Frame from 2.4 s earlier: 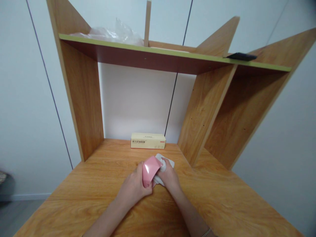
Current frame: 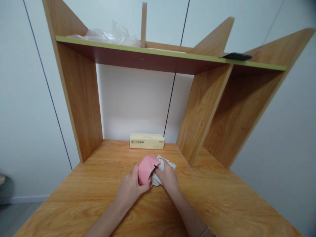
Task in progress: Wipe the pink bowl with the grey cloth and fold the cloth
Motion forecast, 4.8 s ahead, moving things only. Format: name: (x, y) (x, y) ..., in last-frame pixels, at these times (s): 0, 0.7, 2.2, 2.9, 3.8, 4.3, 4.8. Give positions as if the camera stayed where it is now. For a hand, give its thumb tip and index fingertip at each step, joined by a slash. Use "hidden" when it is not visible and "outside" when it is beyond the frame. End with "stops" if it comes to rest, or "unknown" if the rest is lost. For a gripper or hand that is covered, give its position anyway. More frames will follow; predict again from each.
pink bowl: (147, 169) (147, 165) (149, 172) (148, 165) (146, 169) (141, 169) (129, 161)
grey cloth: (159, 171) (155, 176) (157, 174) (156, 176) (155, 175) (162, 168) (146, 195)
left hand: (149, 180)/(143, 165) (149, 175)/(141, 158) (148, 182)/(145, 163) (149, 177)/(142, 159) (145, 177)/(142, 156) (136, 169)/(136, 161) (125, 159)/(126, 165)
right hand: (157, 166)/(159, 158) (156, 166)/(155, 158) (157, 168)/(159, 157) (158, 165)/(155, 164) (156, 169)/(155, 164) (163, 164)/(164, 162) (151, 189)/(147, 181)

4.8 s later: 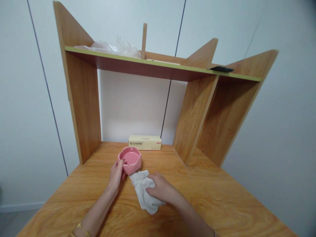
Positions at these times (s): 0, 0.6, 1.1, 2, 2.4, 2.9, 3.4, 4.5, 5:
pink bowl: (130, 161) (155, 159) (169, 161) stops
grey cloth: (146, 192) (151, 191) (150, 191) (160, 172) (167, 177) (158, 191) (156, 189) (162, 214) (162, 215)
left hand: (126, 158)/(126, 164) (138, 164)/(139, 159) (135, 171)/(139, 173) (140, 182)/(143, 172) (140, 175)/(143, 170) (138, 180)/(141, 178) (134, 180)/(135, 170) (131, 205)/(139, 200) (133, 179)/(136, 174)
right hand: (150, 187)/(147, 180) (161, 156)/(158, 154) (174, 155)/(172, 155) (173, 158)/(176, 159) (195, 158)/(196, 159) (187, 184)/(186, 183) (172, 213)/(166, 204) (197, 210)/(187, 201) (188, 189)/(188, 188)

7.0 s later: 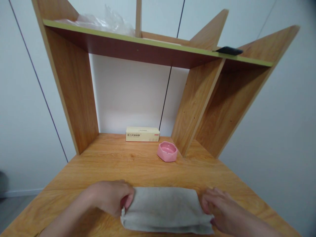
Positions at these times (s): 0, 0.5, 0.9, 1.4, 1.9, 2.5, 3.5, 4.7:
grey cloth: (165, 209) (165, 205) (164, 210) (176, 209) (142, 210) (149, 204) (176, 171) (176, 171)
left hand: (116, 213)/(126, 212) (128, 178)/(131, 178) (114, 212)/(123, 220) (163, 235)/(171, 214) (128, 170)/(130, 167) (135, 189)/(136, 190) (135, 170)/(141, 161) (135, 173)/(142, 162)
right hand: (219, 220)/(207, 213) (208, 189)/(203, 187) (212, 219)/(208, 220) (193, 196)/(202, 198) (133, 187)/(137, 176) (166, 195)/(171, 200) (138, 182)/(135, 165) (138, 183)/(135, 166)

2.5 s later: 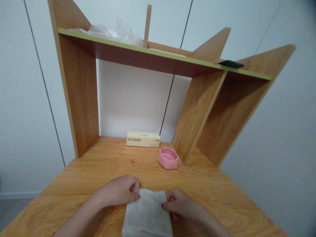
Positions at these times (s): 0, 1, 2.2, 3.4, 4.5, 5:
grey cloth: (148, 214) (176, 174) stops
left hand: (135, 198)/(136, 199) (135, 177)/(141, 167) (135, 180)/(142, 168) stops
right hand: (166, 205)/(171, 211) (137, 190)/(135, 172) stops

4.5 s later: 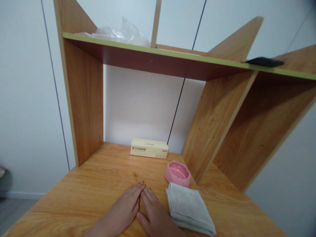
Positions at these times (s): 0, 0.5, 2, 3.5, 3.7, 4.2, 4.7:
grey cloth: (190, 208) (190, 208) (190, 208) (190, 208) (175, 203) (125, 190) (104, 198)
left hand: (135, 201)/(146, 186) (135, 201)/(146, 187) (141, 201)/(147, 187) outside outside unknown
right hand: (140, 218)/(138, 191) (140, 218)/(138, 191) (161, 190)/(152, 184) (137, 168)/(138, 168) (173, 213)/(172, 200) (119, 204)/(115, 195) (124, 190)/(126, 183)

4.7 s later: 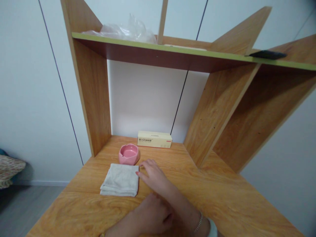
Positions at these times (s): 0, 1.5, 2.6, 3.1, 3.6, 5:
left hand: (172, 220)/(171, 220) (162, 202)/(159, 209) (163, 202)/(160, 207) stops
right hand: (138, 174)/(138, 168) (156, 180)/(158, 167) (156, 180)/(158, 167) unknown

